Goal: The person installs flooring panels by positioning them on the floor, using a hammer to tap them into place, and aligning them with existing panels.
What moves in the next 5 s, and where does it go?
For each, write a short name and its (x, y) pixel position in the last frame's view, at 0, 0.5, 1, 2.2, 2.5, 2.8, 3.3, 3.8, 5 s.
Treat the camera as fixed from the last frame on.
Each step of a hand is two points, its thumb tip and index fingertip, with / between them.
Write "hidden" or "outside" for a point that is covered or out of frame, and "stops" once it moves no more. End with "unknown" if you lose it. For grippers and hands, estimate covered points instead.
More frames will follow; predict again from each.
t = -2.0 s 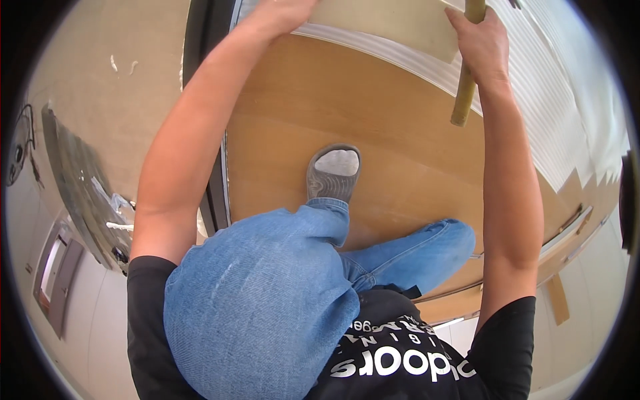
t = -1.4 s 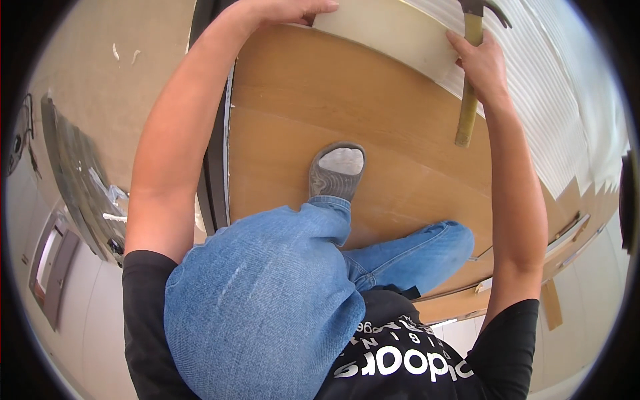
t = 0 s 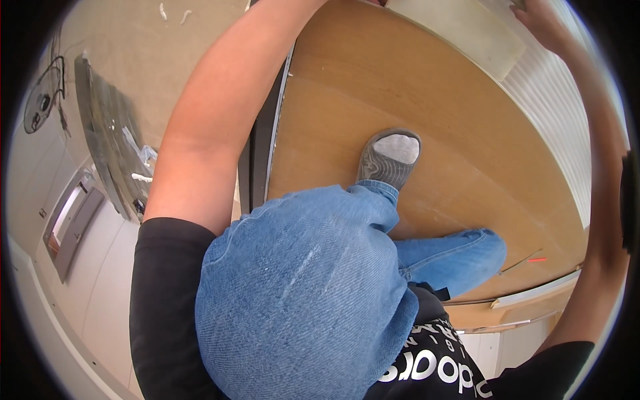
cream tapping block: (458, 26) (471, 39) (506, 70) (499, 101) (508, 107) (512, 114) (534, 125) (534, 125) (472, 167)
claw hammer with yellow handle: (518, 4) hidden hidden hidden hidden hidden hidden hidden (465, 215)
left hand: outside outside (462, 27)/(461, 7) (475, 52)/(477, 26) (484, 59)/(487, 34) (491, 66)/(496, 45) (510, 87)/(514, 70) (518, 96)/(512, 73) (441, 151)/(439, 134)
right hand: (520, 12)/(520, 6) (516, 4)/(520, 0) (559, 47)/(562, 42) (561, 86)/(563, 80) unknown

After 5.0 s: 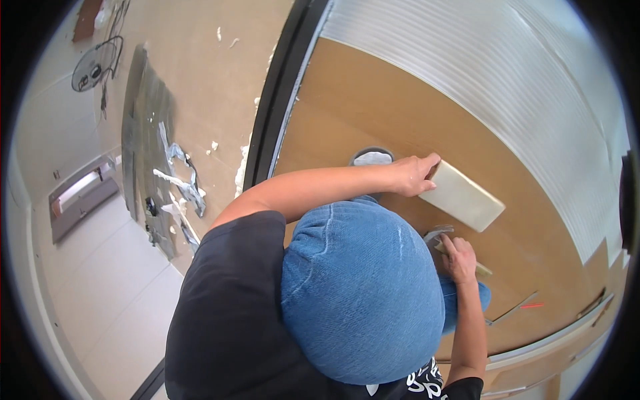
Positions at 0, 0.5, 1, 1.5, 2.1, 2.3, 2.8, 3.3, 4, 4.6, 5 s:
cream tapping block: (461, 196) (440, 203) (440, 203) (440, 203) (440, 203) (445, 206) (455, 177) (444, 50) (448, 65) stops
claw hammer with yellow handle: (456, 254) (448, 248) (448, 248) (448, 248) (448, 248) (448, 248) (448, 248) (453, 251) (500, 23) hidden hidden
left hand: (433, 182)/(433, 168) (386, 66)/(379, 55) (380, 63)/(374, 47) (378, 67)/(375, 49) (377, 78)/(378, 51) (406, 98)/(409, 75) (426, 163)/(429, 147) (410, 29)/(411, 33) (411, 50)/(404, 42) (408, 51)/(391, 39) (407, 50)/(396, 39)
right hand: (446, 253)/(444, 235) (477, 170)/(479, 159) (462, 98)/(465, 96) (460, 107)/(461, 102) (448, 196)/(465, 164) (448, 222)/(458, 188) (452, 205)/(467, 171) (444, 257)/(452, 249) (513, 45)/(514, 34) (515, 32)/(517, 22) (503, 38)/(500, 25)

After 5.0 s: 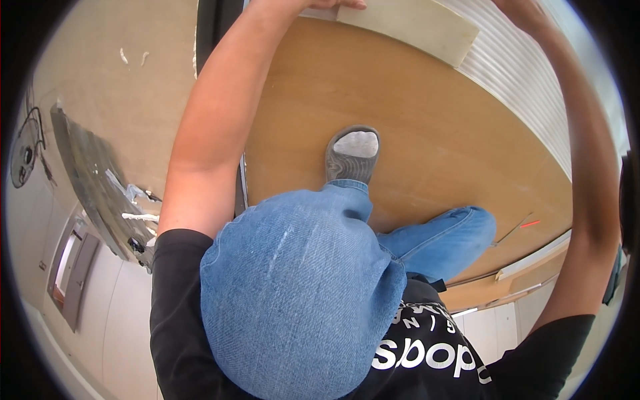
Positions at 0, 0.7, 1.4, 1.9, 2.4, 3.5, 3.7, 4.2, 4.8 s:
cream tapping block: (410, 22) (305, 104) (319, 137) (314, 139) hidden hidden (271, 174) stops
claw hammer with yellow handle: hidden (447, 181) (436, 185) (436, 185) (482, 177) (504, 180) (507, 183) (527, 209) (527, 202)
red pencil: (530, 224) (530, 224) (530, 224) (530, 224) (530, 224) (530, 224) (536, 234) (547, 292) (547, 292)
left hand: (356, 8)/outside (259, 82)/(267, 66) (338, 74)/(315, 29) (304, 135)/(273, 110) (313, 165)/(300, 134) (493, 181)/(507, 166) (503, 184)/(511, 175) (538, 204)/(541, 201) (562, 115)/(556, 93)
right hand: outside (441, 187)/(438, 174) (492, 109)/(513, 101) (433, 172)/(445, 153) (486, 178)/(489, 172) (477, 226)/(487, 228) (494, 229)/(502, 232) (491, 229)/(499, 230) (501, 233)/(502, 237)

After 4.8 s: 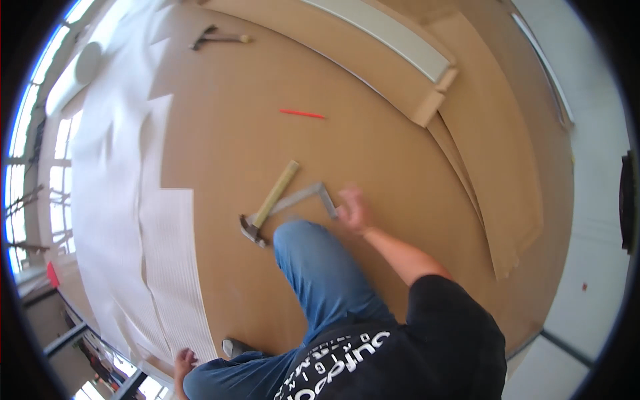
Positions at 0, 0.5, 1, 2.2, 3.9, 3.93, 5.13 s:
long open cardboard box: (355, 40) (328, 29) (349, 40) (245, 72) stops
wood-look floor plank with grey underside: (370, 22) (370, 22) (370, 30) (341, 36) (186, 325) (183, 331) (152, 301)
left hand: (186, 352)/(184, 348) (197, 355)/(203, 350) (205, 353)/(212, 350) (202, 356)/(207, 355) (176, 362)/(169, 359) (176, 359)/(168, 361) (192, 343)/(201, 350)
right hand: (341, 199)/(351, 181) (411, 113)/(410, 120) (403, 135)/(404, 135) (391, 107)/(405, 94) (242, 166)/(234, 171) (238, 177)/(230, 182) (207, 237)/(216, 245)

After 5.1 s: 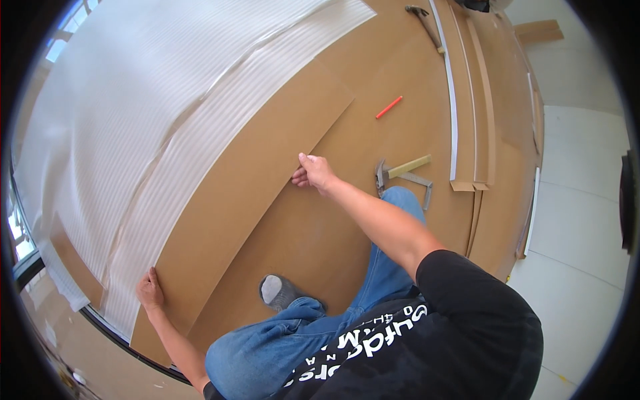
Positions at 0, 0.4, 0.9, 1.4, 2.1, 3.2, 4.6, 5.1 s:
claw hammer with yellow handle: (402, 169) (402, 169) (402, 169) (402, 169) (402, 169) (401, 162) (306, 53) (303, 52)
wood-look floor plank with grey underside: (240, 185) (240, 185) (243, 196) (254, 187) (245, 172) (267, 163) stops
left hand: (151, 267)/(155, 281) (143, 263)/(147, 276) (138, 269)/(143, 281) (141, 276)/(144, 281) (149, 249)/(160, 262) (221, 207)/(199, 184) (218, 209)/(193, 182) (217, 211)/(193, 182)
right hand: (301, 153)/(297, 166) (295, 154)/(292, 168) (296, 155)/(293, 171) (291, 154)/(297, 170) (308, 135)/(315, 147) (396, 172)/(394, 161) (293, 35)/(290, 36) (297, 33)/(296, 33)

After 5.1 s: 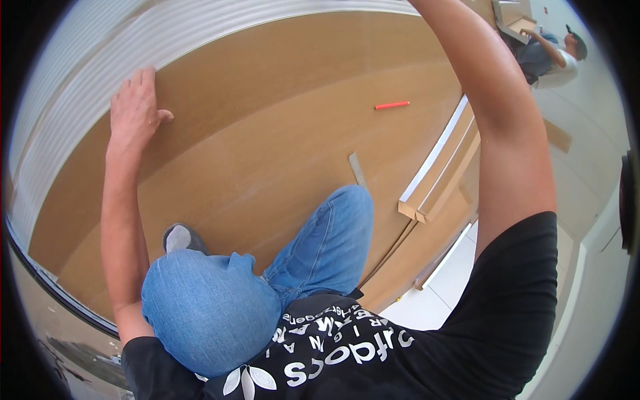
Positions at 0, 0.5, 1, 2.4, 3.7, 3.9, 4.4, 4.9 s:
claw hammer with yellow handle: outside outside (363, 7) (271, 172) stops
wood-look floor plank with grey underside: (240, 80) (239, 79) (227, 90) (127, 147) (254, 57) stops
wood-look floor plank: (458, 167) (458, 167) (458, 167) (458, 167) (458, 167) (458, 167) (419, 207) (428, 229)
left hand: (160, 117)/(150, 70) (162, 111)/(153, 75) (174, 108)/(161, 75) (59, 207)/(47, 204) (117, 224)/(110, 214) (120, 216)/(120, 202) (112, 203)/(108, 187) (140, 155)/(134, 132)
right hand: outside outside (368, 20)/(363, 6) (177, 85)/(172, 61) (406, 130)/(422, 134) (393, 221)/(394, 230) (360, 244)/(355, 248) (364, 275)/(359, 272)

